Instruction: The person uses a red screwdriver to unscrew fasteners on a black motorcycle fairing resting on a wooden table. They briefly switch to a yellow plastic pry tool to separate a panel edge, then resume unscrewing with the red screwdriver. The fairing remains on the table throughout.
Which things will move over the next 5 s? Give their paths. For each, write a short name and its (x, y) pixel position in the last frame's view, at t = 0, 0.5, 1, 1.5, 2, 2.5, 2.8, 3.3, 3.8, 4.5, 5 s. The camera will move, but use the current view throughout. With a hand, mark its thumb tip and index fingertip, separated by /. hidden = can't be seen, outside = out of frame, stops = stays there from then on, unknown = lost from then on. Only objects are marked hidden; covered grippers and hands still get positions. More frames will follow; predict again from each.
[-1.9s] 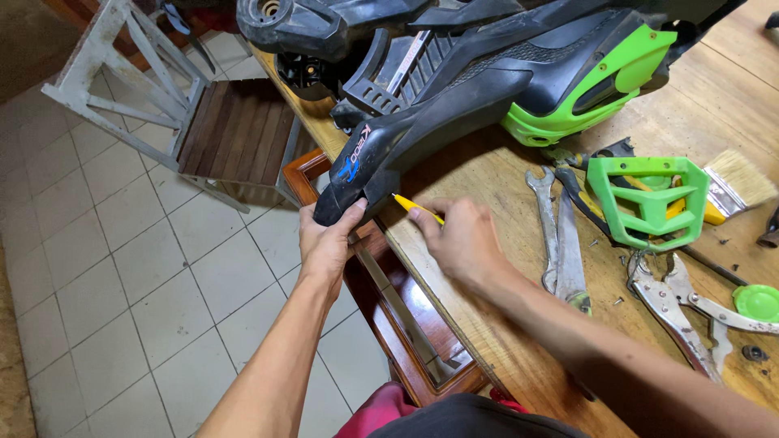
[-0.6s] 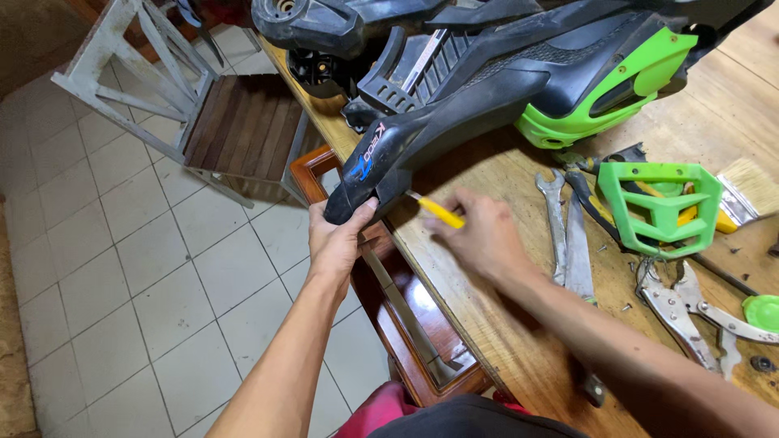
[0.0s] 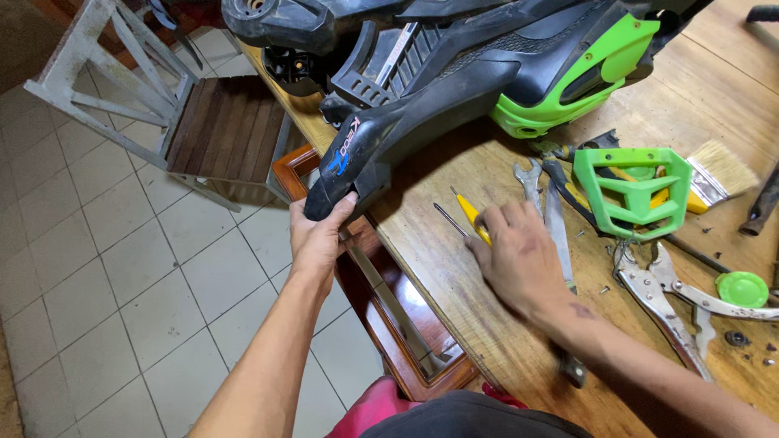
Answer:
black and green toy motorcycle body: (470, 57) (472, 62) (476, 64) (475, 61) (475, 63) (478, 52) (476, 46) (479, 38) (469, 35) (479, 21) (485, 11)
red-handled screwdriver: (465, 235) (482, 256) (473, 235) (442, 239) (434, 239) (438, 234) (434, 221) (434, 213) (426, 202) (431, 187) (432, 168)
left hand: (353, 196)/(325, 197) (353, 197)/(324, 196) (355, 200)/(328, 199) (356, 195)/(325, 179) (356, 197)/(330, 183) (353, 188)/(324, 192) (346, 168)/(309, 169) (340, 147)/(306, 156) (325, 130)/(331, 132) (329, 101)/(343, 104) (334, 77)/(342, 82)
right hand: (469, 243)/(484, 226) (477, 268)/(498, 251) (470, 242)/(481, 234) (441, 244)/(446, 240) (432, 242)/(428, 242) (440, 234)/(437, 247) (439, 226)/(432, 232) (444, 212)/(419, 215) (439, 193)/(427, 205) (438, 184)/(427, 185) (433, 176)/(410, 170)

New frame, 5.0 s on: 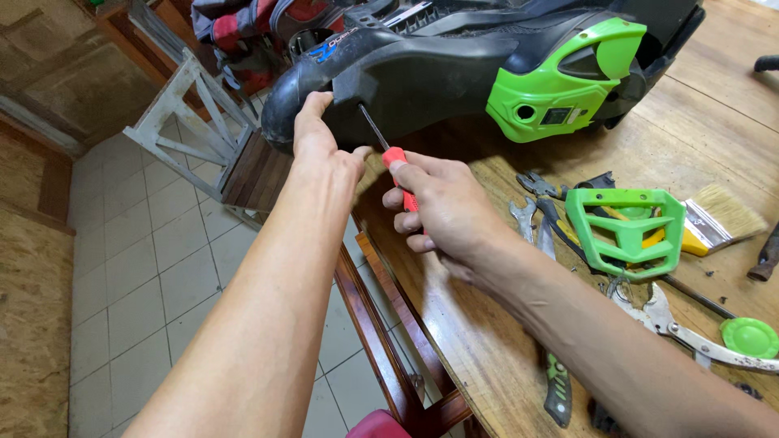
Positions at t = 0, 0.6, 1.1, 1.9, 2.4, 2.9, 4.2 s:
right hand: (392, 165)/(375, 162) (395, 165)/(378, 158) (394, 173)/(382, 163) (402, 166)/(400, 174) (406, 164)/(401, 170) (410, 147)/(403, 153) (411, 151)/(405, 157)

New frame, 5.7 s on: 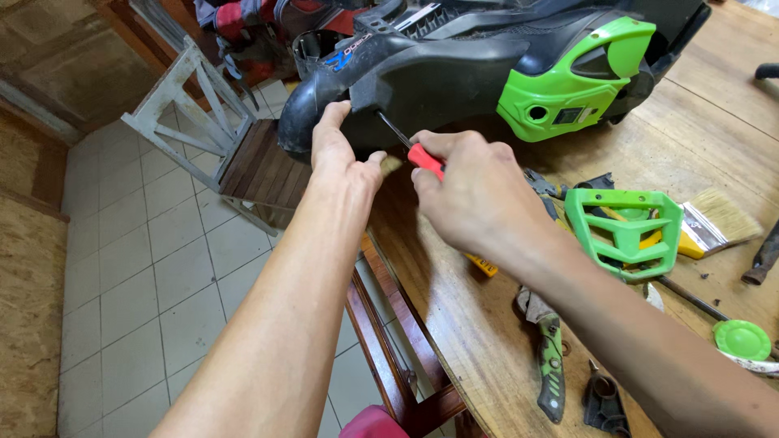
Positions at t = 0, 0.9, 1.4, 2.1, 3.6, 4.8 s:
red-handled screwdriver: (421, 157) (419, 161) (438, 164) (442, 179) (429, 145) (411, 145)
left hand: (346, 99)/(356, 101) (345, 99)/(353, 102) (356, 98)/(362, 104) (361, 132)/(368, 130) (343, 95)/(348, 97) (344, 77)/(348, 81)
right hand: (424, 175)/(422, 146) (409, 164)/(408, 148) (451, 170)/(426, 161) (450, 185)/(425, 164) (441, 128)/(427, 140) (410, 161)/(406, 117)

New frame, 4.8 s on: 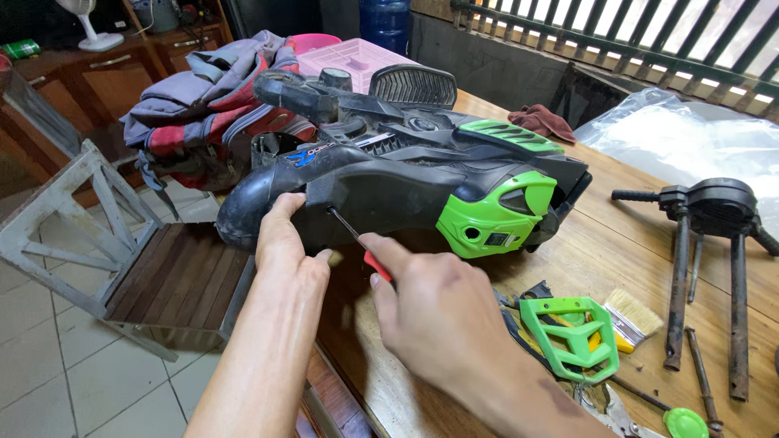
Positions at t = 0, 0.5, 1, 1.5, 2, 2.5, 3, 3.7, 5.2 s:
red-handled screwdriver: (375, 263) (371, 260) (371, 261) (371, 264) (365, 269) (360, 262) (361, 282) (372, 280) (351, 282)
left hand: (298, 192)/(299, 194) (297, 200)/(295, 201) (297, 207)/(298, 208) (297, 211)/(297, 210) (298, 212)/(300, 213) (298, 213)/(300, 214) (301, 211)/(303, 211) (296, 222)/(300, 222) (300, 210)/(298, 211)
right hand: (375, 279)/(368, 237) (377, 266)/(359, 252) (377, 257)/(350, 240) (368, 268)/(362, 252) (359, 274)/(342, 249) (365, 246)/(365, 257) (367, 304)/(362, 252) (371, 274)/(345, 252) (342, 285)/(339, 252)

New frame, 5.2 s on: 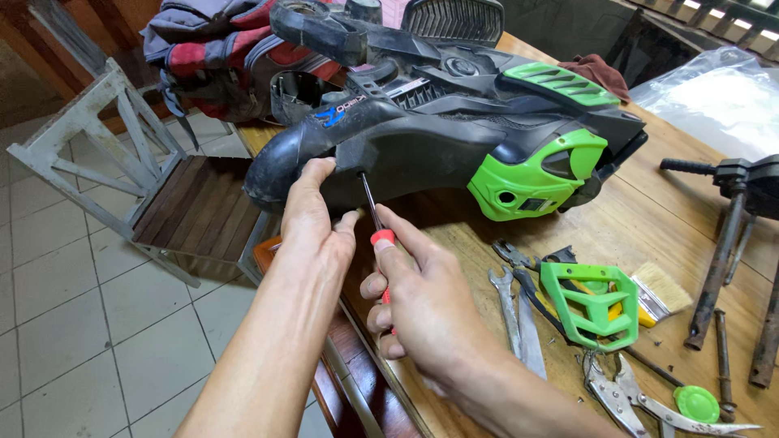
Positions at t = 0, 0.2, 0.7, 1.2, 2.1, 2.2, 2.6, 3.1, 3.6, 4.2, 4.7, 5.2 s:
black and green toy motorcycle body: (455, 118) (454, 116) (458, 110) (458, 113) (458, 116) (458, 116) (461, 114) (465, 114) (463, 106) (465, 108) (477, 102) (480, 100)
red-handled screwdriver: (383, 241) (381, 237) (388, 234) (402, 240) (406, 234) (409, 234) (409, 233) (421, 234) (418, 222) (418, 220) (439, 225) (448, 215)
left hand: (328, 160)/(325, 160) (326, 157)/(328, 158) (329, 156)/(331, 156) (330, 156)/(331, 158) (326, 152)/(326, 153) (326, 151)/(324, 153) (326, 152)/(327, 153) (334, 150)/(332, 156) (328, 140)/(253, 148) (327, 147)/(314, 150) (340, 158)/(335, 137) (339, 149)/(340, 141)
right hand: (376, 244)/(371, 208) (378, 246)/(371, 211) (385, 241)/(378, 211) (394, 246)/(389, 209) (408, 234)/(386, 201) (407, 230)/(381, 200) (397, 235)/(384, 182) (415, 247)/(417, 194) (417, 239)/(420, 220) (427, 231)/(400, 198) (455, 238)/(425, 215) (471, 211)/(469, 227)

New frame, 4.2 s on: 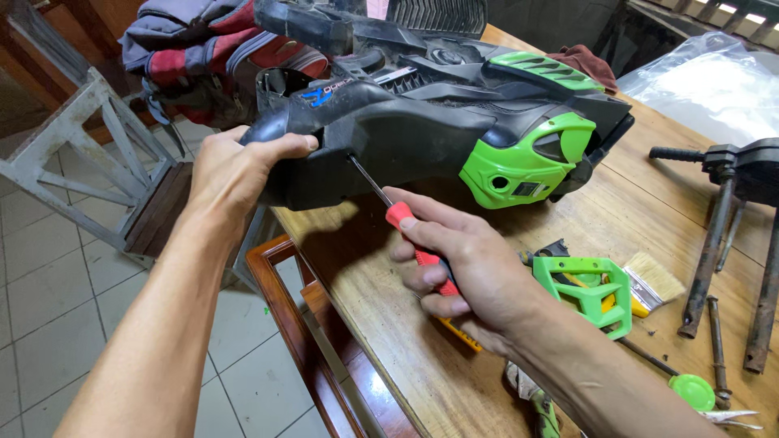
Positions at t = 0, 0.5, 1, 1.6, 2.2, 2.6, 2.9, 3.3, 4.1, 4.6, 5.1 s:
black and green toy motorcycle body: (447, 102) (457, 95) (461, 93) (459, 94) (455, 98) (452, 103) (451, 104) (458, 99) stops
red-handled screwdriver: (402, 217) (421, 221) (431, 210) (429, 213) (436, 204) (429, 213) (405, 203) (452, 212) (442, 220) (452, 220) (440, 226)
left hand: (308, 146)/(295, 150) (319, 156)/(315, 135) (319, 147)/(322, 139) (320, 145)/(324, 136) (310, 157)/(311, 128) (309, 169)/(314, 159) (316, 169)/(318, 159) (320, 164)/(324, 155) (321, 174)/(326, 163) (320, 177)/(327, 161) (322, 182)/(329, 158)
right hand: (410, 227)/(383, 195) (437, 233)/(407, 211) (454, 206)/(453, 222) (444, 204)/(447, 221) (463, 181)/(496, 211) (432, 214)/(400, 194) (435, 258)/(413, 211) (505, 206)/(452, 209) (442, 242)/(430, 213) (502, 193)/(451, 193) (438, 232)/(414, 204)

